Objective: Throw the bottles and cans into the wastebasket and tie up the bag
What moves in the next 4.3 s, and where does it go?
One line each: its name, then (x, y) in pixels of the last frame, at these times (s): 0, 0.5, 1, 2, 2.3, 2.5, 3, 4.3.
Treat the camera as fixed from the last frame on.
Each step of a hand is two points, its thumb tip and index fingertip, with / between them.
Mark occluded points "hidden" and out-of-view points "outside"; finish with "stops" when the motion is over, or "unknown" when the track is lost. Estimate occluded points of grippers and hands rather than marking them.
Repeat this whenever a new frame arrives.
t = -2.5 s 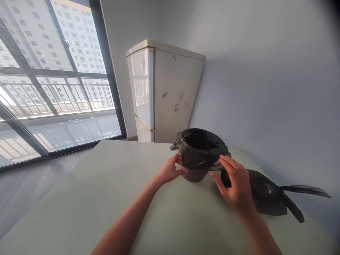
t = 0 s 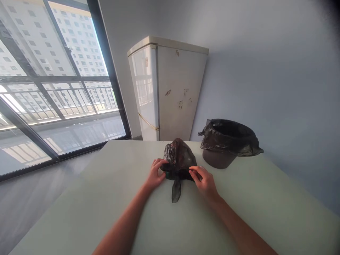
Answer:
black plastic bag: (179, 161) (180, 161) (178, 162) (181, 165) (179, 164) (182, 165) (181, 167) (181, 168)
left hand: (166, 173)/(170, 165) (167, 167)/(169, 164) (159, 162)/(165, 167) (173, 177)/(170, 170) (170, 174)/(170, 168) (166, 171)/(167, 166) (161, 163)/(161, 158) (167, 169)/(171, 169)
right hand: (190, 172)/(188, 171) (188, 172)/(186, 173) (194, 170)/(192, 171) (195, 174)/(193, 165) (193, 173)/(190, 173) (208, 167)/(205, 167) (203, 179)/(202, 174) (201, 171)/(201, 166)

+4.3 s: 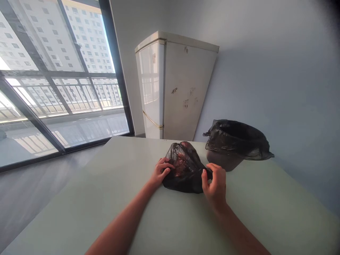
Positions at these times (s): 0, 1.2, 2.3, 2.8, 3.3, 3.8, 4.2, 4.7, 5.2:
clear plastic bottle with teal cap: hidden hidden hidden (194, 183) (194, 179) (193, 180) (190, 185) (191, 183) (201, 181)
left hand: (170, 168)/(173, 168) (164, 160)/(162, 160) (170, 164)/(167, 153) (165, 169)/(167, 156) (171, 165)/(167, 157) (167, 169)/(167, 158) (166, 170)/(167, 158) stops
right hand: (205, 172)/(206, 167) (188, 184)/(181, 182) (193, 180)/(187, 170) (189, 184)/(189, 172) (204, 180)/(191, 173) (200, 181)/(191, 176) (198, 182)/(193, 182) (201, 194)/(190, 195) (205, 189)/(207, 178)

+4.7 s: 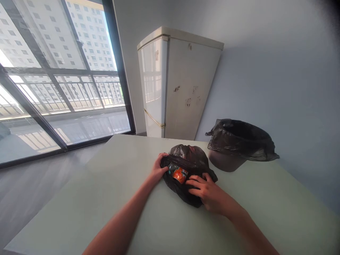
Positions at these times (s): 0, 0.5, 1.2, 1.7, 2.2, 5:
clear plastic bottle with teal cap: (193, 183) (204, 181) (197, 176) (207, 175) (128, 149) (113, 150)
left hand: (167, 169)/(170, 157) (166, 169)/(169, 157) (166, 170)/(169, 157) (167, 169)/(169, 158) (169, 167)/(169, 157) (163, 154)/(165, 154)
right hand: (203, 194)/(192, 195) (208, 189)/(210, 178) (194, 178)/(198, 168) (193, 180)/(200, 167) (120, 154)/(130, 146) (151, 156)/(154, 150)

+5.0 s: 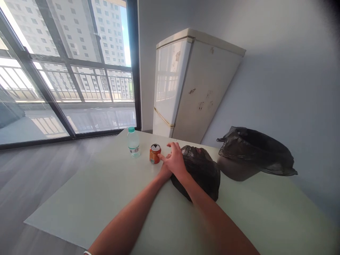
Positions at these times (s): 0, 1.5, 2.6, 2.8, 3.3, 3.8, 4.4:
clear plastic bottle with teal cap: hidden (131, 165) (109, 170) stops
right hand: (163, 154)/(166, 148) (126, 158)/(132, 155) (98, 178)/(112, 160) (101, 184)/(115, 170) (111, 192)/(119, 179) (166, 172)/(164, 176) (194, 166)/(198, 167)

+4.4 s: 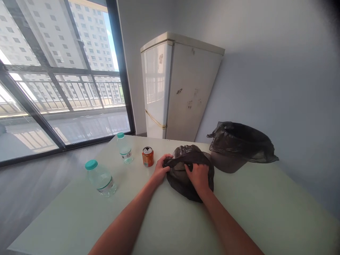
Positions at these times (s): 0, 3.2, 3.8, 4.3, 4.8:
black plastic bag: (190, 171) (195, 178) (189, 189) (197, 199) (195, 210)
left hand: (169, 170)/(173, 158) (176, 173)/(181, 169) (165, 165)/(168, 166) (167, 163)/(169, 163) (167, 162)/(169, 162)
right hand: (187, 164)/(191, 165) (185, 162)/(183, 161) (201, 205)/(197, 208) (220, 170)/(217, 169) (222, 196)/(213, 189)

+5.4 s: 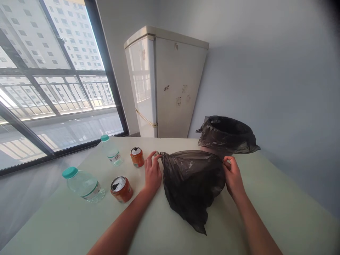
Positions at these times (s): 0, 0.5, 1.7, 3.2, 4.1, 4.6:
black plastic bag: (192, 184) (182, 183) (172, 187) (171, 179) (176, 179) (178, 173)
left hand: (156, 164)/(161, 156) (189, 193)/(187, 172) (184, 189)/(188, 182) (186, 187)/(181, 164) (172, 177)/(177, 177) (167, 173)/(171, 173)
right hand: (220, 162)/(222, 162) (187, 185)/(182, 182) (184, 196)/(180, 204) (200, 170)/(197, 171) (214, 175)/(215, 176) (218, 171)/(197, 159)

